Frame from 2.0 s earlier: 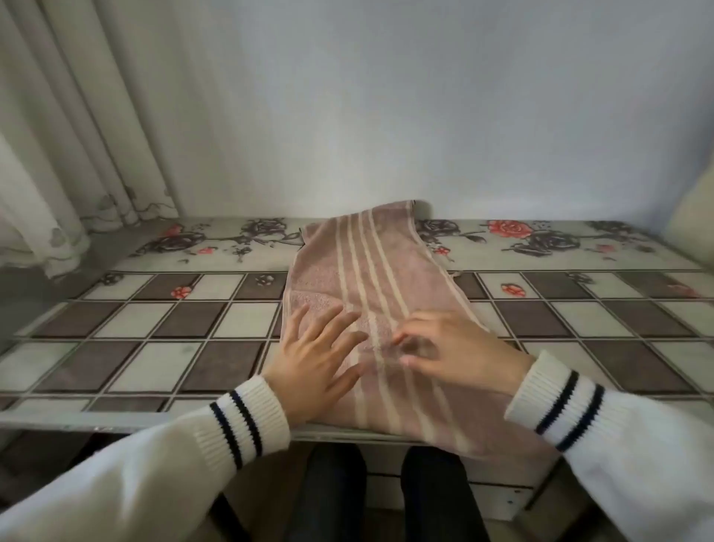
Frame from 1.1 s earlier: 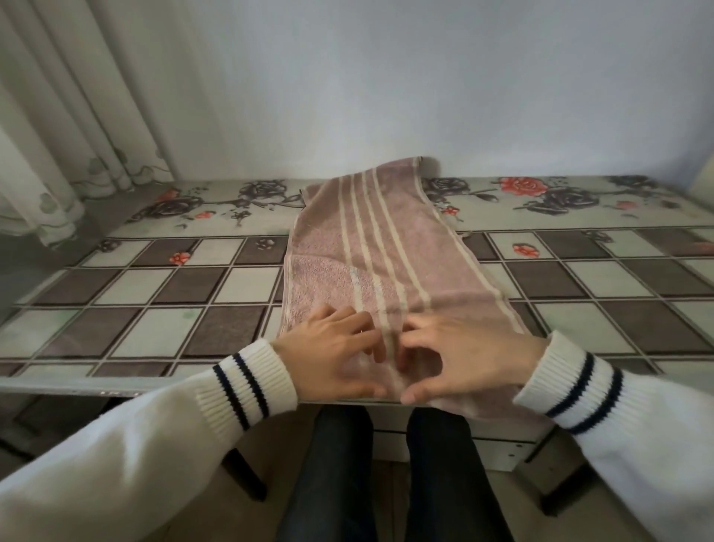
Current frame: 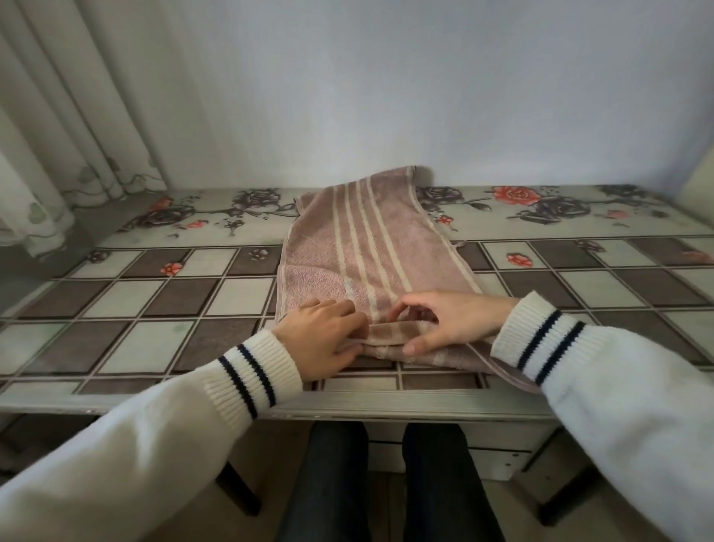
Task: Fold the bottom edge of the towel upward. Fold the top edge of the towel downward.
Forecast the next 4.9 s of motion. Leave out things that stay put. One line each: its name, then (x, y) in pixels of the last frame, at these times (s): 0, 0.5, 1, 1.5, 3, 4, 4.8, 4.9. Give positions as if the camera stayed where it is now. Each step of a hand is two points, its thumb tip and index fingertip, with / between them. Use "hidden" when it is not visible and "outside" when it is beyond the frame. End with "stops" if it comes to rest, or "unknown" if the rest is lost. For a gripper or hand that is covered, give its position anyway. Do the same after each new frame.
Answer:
pink striped towel: (371, 268) (377, 270) (374, 255) (370, 243) (361, 209) (357, 221) (359, 244) (359, 245)
left hand: (368, 337)/(371, 324) (338, 263)/(337, 259) (323, 211)/(322, 210) (312, 173)/(310, 173) (311, 119)/(309, 123) (311, 136)/(310, 141) (313, 174)/(312, 178) (315, 177)/(313, 180)
right hand: (398, 352)/(382, 321) (426, 296)/(440, 299) (414, 227)/(420, 237) (402, 183)/(410, 196) (385, 127)/(402, 137) (379, 142)/(385, 153) (384, 169)/(378, 180) (382, 172)/(372, 177)

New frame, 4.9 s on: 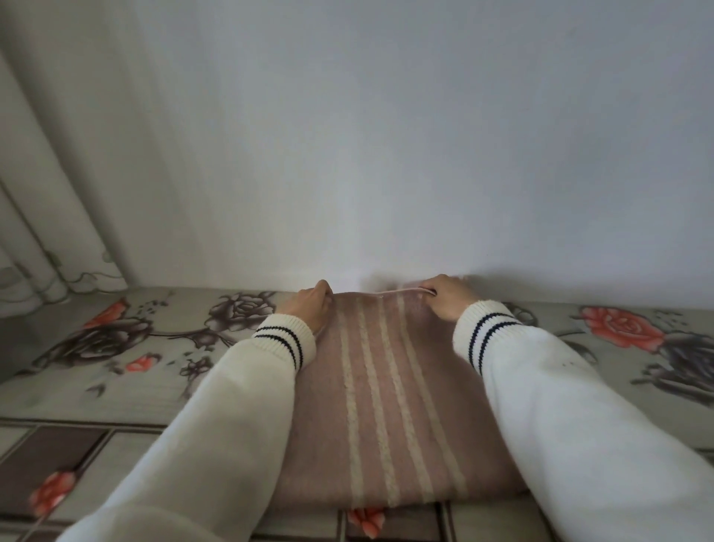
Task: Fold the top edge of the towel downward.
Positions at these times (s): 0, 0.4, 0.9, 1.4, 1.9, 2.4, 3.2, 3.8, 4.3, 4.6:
pink striped towel: (387, 399) (386, 400) (387, 403) (392, 433) (411, 505) outside (424, 533) outside outside outside
left hand: (325, 293)/(323, 293) (318, 308)/(324, 300) (322, 310)/(323, 304) (332, 324)/(333, 319) (337, 367)/(341, 366) (340, 401)/(349, 394) (368, 386)/(370, 380) (380, 408)/(392, 400) (366, 394)/(361, 387) (367, 408)/(364, 400)
right hand: (425, 291)/(407, 292) (430, 305)/(415, 308) (437, 314)/(424, 316) (436, 331)/(418, 322) (469, 376)/(440, 355) (502, 431)/(474, 393) (494, 383)/(481, 382) (493, 388)/(488, 393) (496, 389)/(500, 398) (492, 406)/(502, 413)

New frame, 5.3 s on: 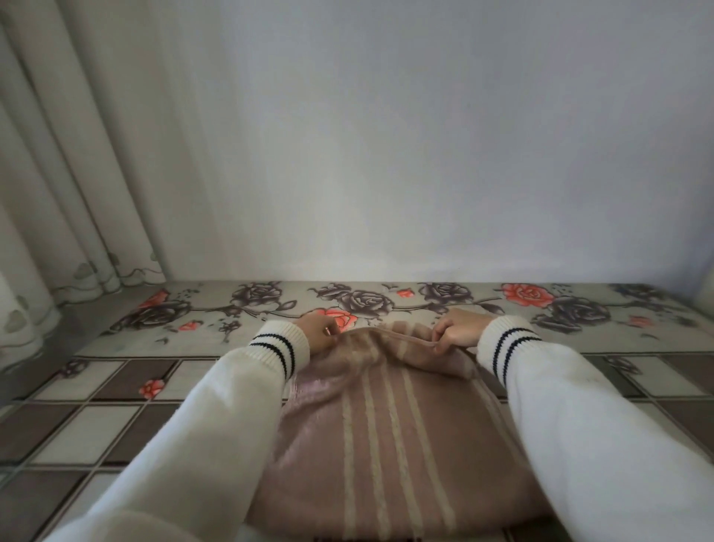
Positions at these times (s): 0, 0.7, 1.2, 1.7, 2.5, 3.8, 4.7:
pink striped towel: (387, 434) (389, 439) (389, 439) (390, 431) (387, 425) (381, 392) (380, 402)
left hand: (335, 335)/(335, 333) (349, 377)/(354, 377) (355, 374)/(358, 371) (346, 337)/(349, 336) (331, 337)/(332, 338) (323, 267)/(312, 277) (329, 284)/(319, 294)
right hand: (433, 352)/(427, 349) (444, 357)/(439, 351) (446, 354)/(442, 349) (453, 348)/(447, 342) (446, 336)/(441, 330) (438, 279)/(443, 279) (433, 293)/(429, 284)

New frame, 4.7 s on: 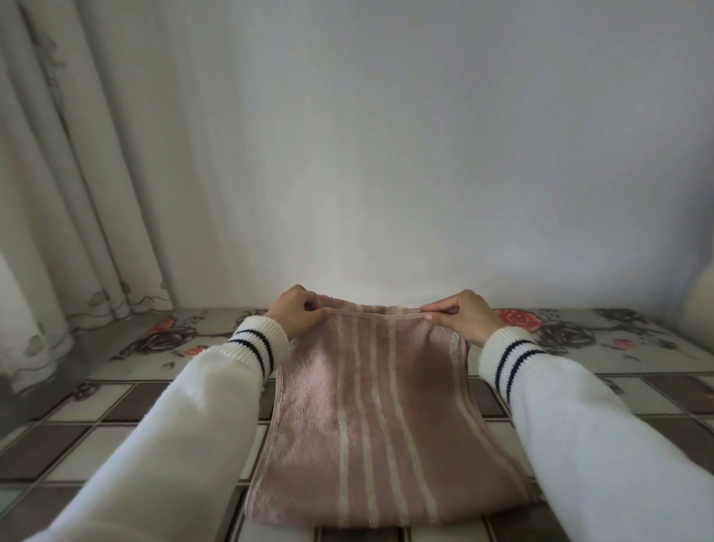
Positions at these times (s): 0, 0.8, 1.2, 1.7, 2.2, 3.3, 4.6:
pink striped towel: (376, 419) (376, 421) (376, 421) (376, 405) (385, 373) (370, 359) (400, 386)
left hand: (328, 309)/(319, 318) (328, 313)/(320, 322) (325, 320)/(312, 329) (322, 289)/(310, 297) (324, 257)/(313, 269) (324, 239)/(319, 242) (378, 342)/(374, 342)
right hand: (423, 316)/(420, 307) (432, 338)/(445, 357) (433, 317)/(440, 334) (439, 283)/(438, 287) (445, 244)/(450, 247) (450, 267)/(450, 262) (446, 272)/(435, 270)

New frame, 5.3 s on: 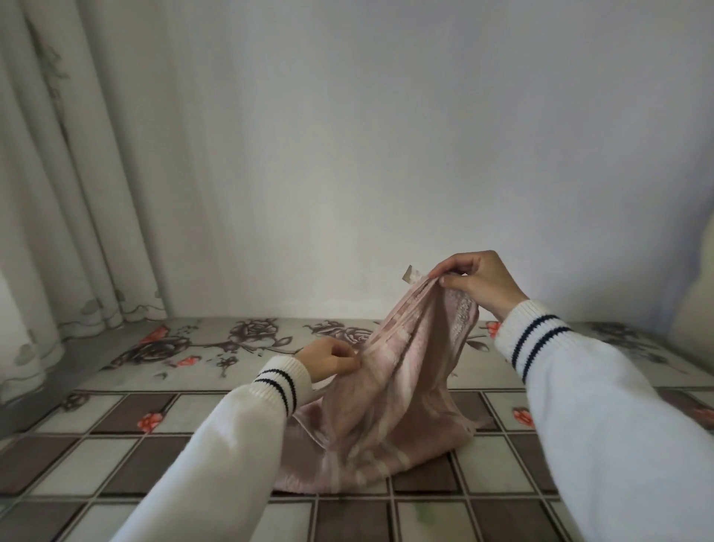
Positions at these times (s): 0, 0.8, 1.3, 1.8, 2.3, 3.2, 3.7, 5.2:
pink striped towel: (385, 397) (355, 360) (351, 355) (365, 328) (371, 364) (392, 435) (384, 420) (384, 455)
left hand: (358, 369)/(361, 375) (306, 243)/(300, 242) (299, 231)/(288, 244) (298, 195)/(292, 209) (296, 176)/(291, 208) (322, 325)/(324, 323) (325, 336)/(324, 335) (305, 396)/(310, 389)
right hand: (441, 281)/(430, 277) (444, 242)/(448, 252) (448, 232)/(440, 235) (462, 192)/(453, 194) (490, 190)/(493, 191) (458, 311)/(455, 313) (446, 335)/(440, 338) (447, 376)/(433, 377)

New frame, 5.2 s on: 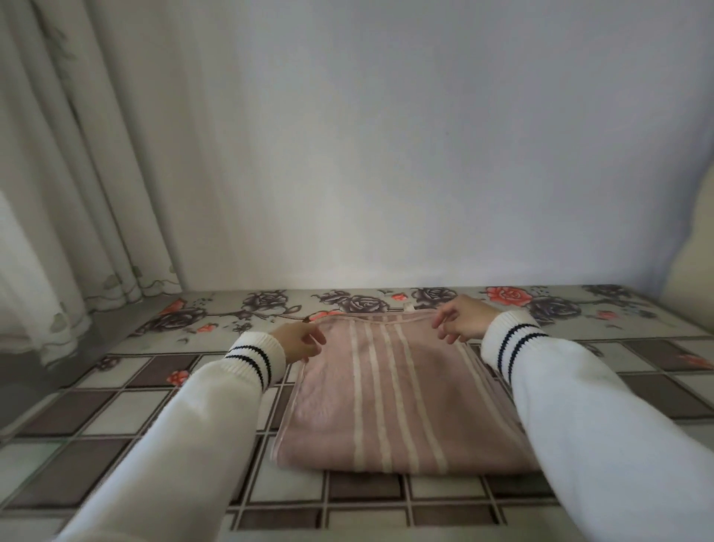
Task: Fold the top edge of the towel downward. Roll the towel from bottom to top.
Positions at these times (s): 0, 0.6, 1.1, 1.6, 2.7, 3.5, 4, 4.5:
pink striped towel: (390, 393) (390, 393) (390, 386) (388, 373) (399, 309) (386, 341) (390, 349) (383, 364)
left hand: (317, 349)/(321, 343) (361, 421)/(366, 412) (369, 432)/(369, 427) (359, 404)/(364, 373) (339, 260)/(339, 270) (305, 286)/(320, 285) (325, 296)/(330, 294) (333, 319)/(318, 317)
right hand: (446, 327)/(433, 330) (424, 413)/(417, 410) (419, 449)/(407, 431) (418, 378)/(413, 375) (445, 292)/(488, 279) (440, 288)/(444, 293) (435, 302)/(446, 303) (436, 325)/(437, 324)

